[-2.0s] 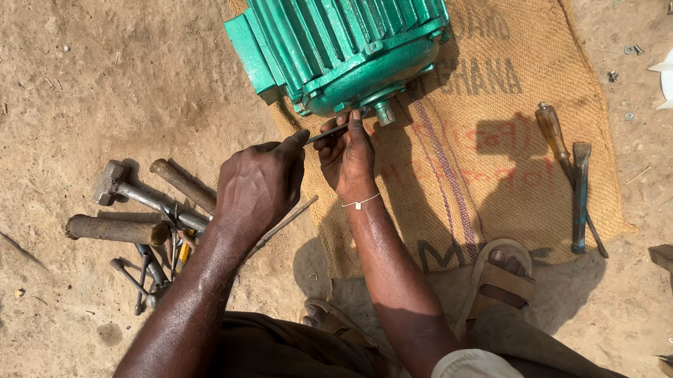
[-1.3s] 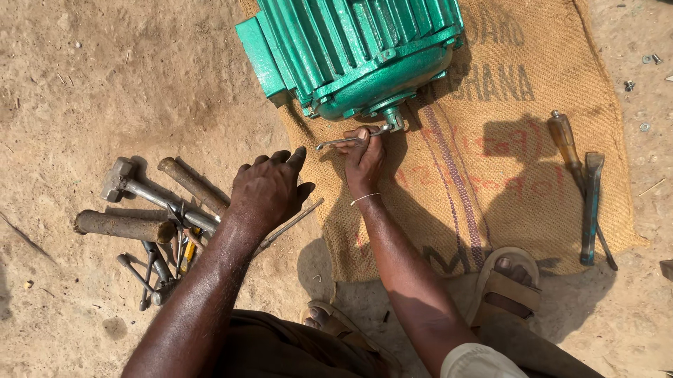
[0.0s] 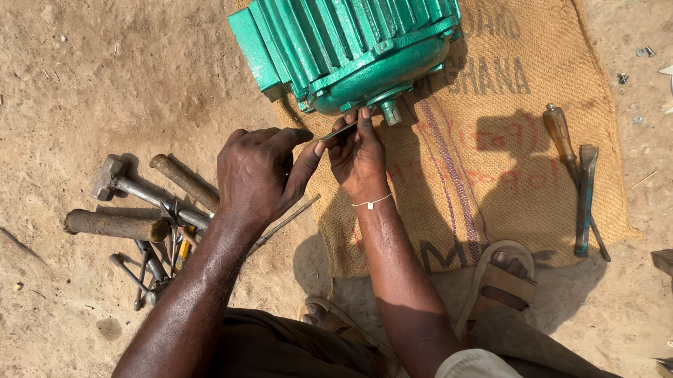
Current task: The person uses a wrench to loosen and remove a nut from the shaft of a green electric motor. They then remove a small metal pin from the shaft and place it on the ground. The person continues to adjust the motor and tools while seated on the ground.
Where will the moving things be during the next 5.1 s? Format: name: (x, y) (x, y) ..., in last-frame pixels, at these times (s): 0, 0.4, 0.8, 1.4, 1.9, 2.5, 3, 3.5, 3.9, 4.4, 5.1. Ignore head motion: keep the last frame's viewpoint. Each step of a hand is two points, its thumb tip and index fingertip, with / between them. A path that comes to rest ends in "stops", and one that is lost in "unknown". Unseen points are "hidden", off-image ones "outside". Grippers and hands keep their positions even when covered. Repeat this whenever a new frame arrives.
metal ring wrench: (343, 129) (351, 130) (332, 144) (337, 135) (329, 151) (336, 136) (338, 135) (352, 136) (328, 143) (352, 133) (334, 136)
left hand: (318, 144)/(309, 136) (309, 147)/(301, 138) (305, 178)/(299, 143) (301, 186)/(280, 179) (302, 192)/(288, 145) (311, 165)/(309, 141) (291, 153)/(297, 141) (303, 169)/(303, 155) (299, 175)/(296, 149) (304, 190)/(297, 159) (304, 194)/(288, 140)
right hand: (366, 114)/(350, 123) (356, 120)/(357, 121) (356, 125)/(339, 136) (348, 118)/(339, 125) (353, 130)/(339, 140) (367, 112)/(351, 124) (365, 117)/(350, 127) (364, 127)/(353, 129) (358, 117)/(339, 131) (352, 115)/(350, 116) (355, 121)/(338, 130)

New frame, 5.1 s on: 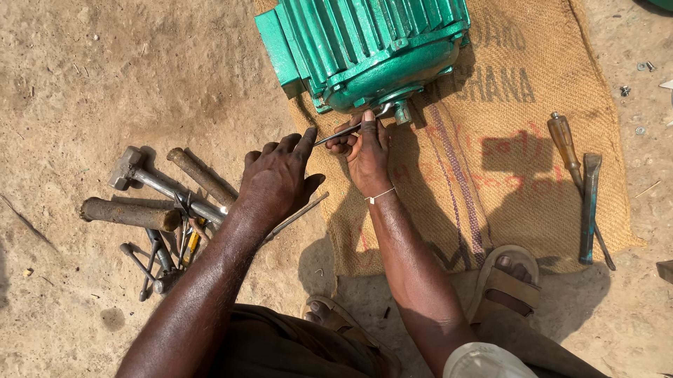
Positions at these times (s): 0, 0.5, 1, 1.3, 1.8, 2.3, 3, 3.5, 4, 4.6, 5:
metal ring wrench: (350, 129) (349, 126) (352, 121) (349, 130) (362, 126) (348, 137) (353, 121) (371, 120) (349, 142) (349, 130) (378, 120)
left hand: (320, 180)/(307, 127) (323, 141)/(325, 123) (335, 141)/(334, 119) (332, 151)/(330, 139) (323, 152)/(314, 125) (322, 161)/(323, 138) (330, 145)/(331, 122) (323, 147)/(314, 119) (324, 171)/(322, 145) (338, 151)/(330, 131) (324, 160)/(309, 137)
right hand: (371, 115)/(353, 124) (377, 109)/(360, 121) (383, 105)/(368, 116) (383, 108)/(367, 120) (370, 112)/(364, 118) (374, 115)/(357, 127) (383, 104)/(368, 115) (366, 110)/(370, 113) (372, 124)/(354, 135) (380, 112)/(365, 121) (376, 117)/(375, 117)

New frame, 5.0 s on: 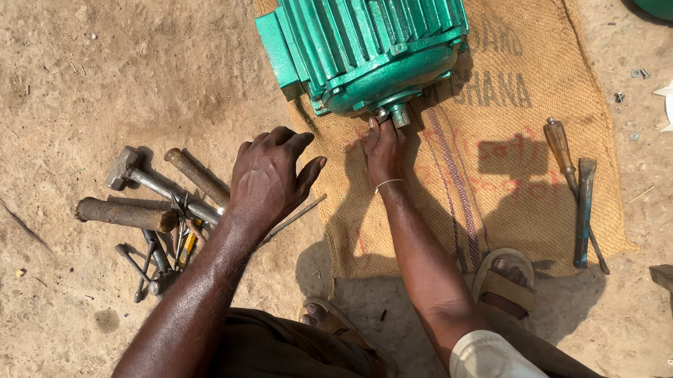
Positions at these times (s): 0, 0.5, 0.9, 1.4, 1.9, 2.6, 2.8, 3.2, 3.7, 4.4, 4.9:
metal ring wrench: (376, 122) (342, 147) (346, 134) (361, 142) (346, 138) (370, 139) (352, 151) (348, 135) (347, 124) (357, 136) (373, 136)
left hand: (323, 161)/(308, 138) (329, 176)/(318, 149) (330, 148)/(305, 138) (327, 164)/(303, 145) (328, 154)/(317, 154) (321, 176)/(311, 145) (327, 179)/(319, 147) (318, 160)/(319, 139) (322, 142)/(322, 116) (338, 147)/(327, 118) (325, 148)/(322, 123)
right hand: (375, 118)/(374, 119) (373, 122)/(356, 134) (370, 118)/(353, 128) (376, 131)/(364, 138) (377, 116)/(362, 125) (380, 128)/(370, 131) (386, 133)/(368, 143) (376, 119)/(358, 128) (379, 112)/(365, 120) (378, 117)/(364, 125) (387, 121)/(375, 124)

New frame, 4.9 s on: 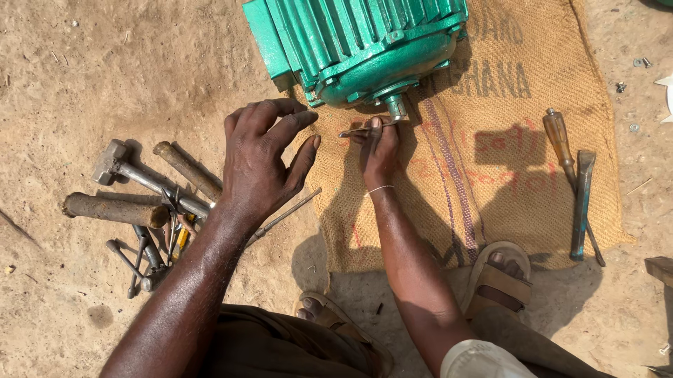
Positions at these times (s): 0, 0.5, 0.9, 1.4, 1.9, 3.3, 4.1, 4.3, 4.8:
metal ring wrench: (368, 128) (352, 130) (357, 130) (363, 127) (381, 113) (438, 34) (450, 137) (447, 132) (440, 118)
left hand: (317, 142)/(314, 116) (329, 146)/(322, 139) (341, 151)/(335, 144) (343, 162)/(336, 154) (332, 145)/(302, 166) (379, 98)/(382, 103) (388, 63)/(404, 64) (401, 62)/(422, 63) (394, 51)/(399, 46)
right hand: (382, 113)/(370, 116) (376, 110)/(360, 122) (380, 109)/(368, 118) (388, 107)/(377, 115) (372, 108)/(367, 114) (414, 44)/(427, 58) (457, 60)/(423, 84) (460, 48)/(424, 77) (452, 50)/(432, 74)

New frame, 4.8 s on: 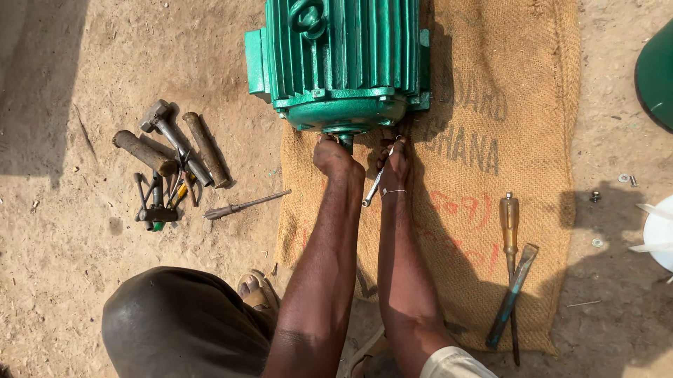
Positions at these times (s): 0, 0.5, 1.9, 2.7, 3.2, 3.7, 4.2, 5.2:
left hand: (310, 110)/(325, 106) (317, 105)/(330, 117) (323, 114)/(327, 113) (309, 114)/(319, 119) (310, 119)/(326, 122) (315, 111)/(318, 118) (313, 119)/(319, 123) (313, 121)/(323, 131)
right hand: (405, 117)/(385, 131) (407, 117)/(402, 129) (400, 113)/(384, 122) (395, 118)/(380, 129) (393, 119)/(379, 134) stops

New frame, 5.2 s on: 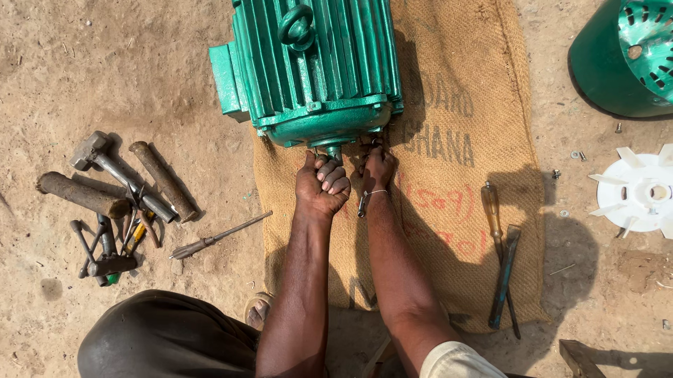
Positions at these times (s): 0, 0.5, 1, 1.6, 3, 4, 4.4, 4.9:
metal ring wrench: (367, 189) (366, 188) (366, 179) (366, 181) hidden (323, 203) (303, 211) (282, 226)
left hand: (304, 137)/(321, 147) (309, 135)/(319, 140) (303, 125)/(318, 139) (302, 137)/(320, 145) (310, 165)/(312, 154) (322, 146)/(331, 158) (314, 171)/(321, 174) (300, 190)/(303, 197)
right hand: (378, 133)/(366, 144) (373, 130)/(364, 144) (374, 125)/(367, 135) (373, 133)/(366, 139) (323, 158)/(306, 144) (340, 181)/(331, 189) (302, 200)/(309, 179) (331, 143)/(313, 153)

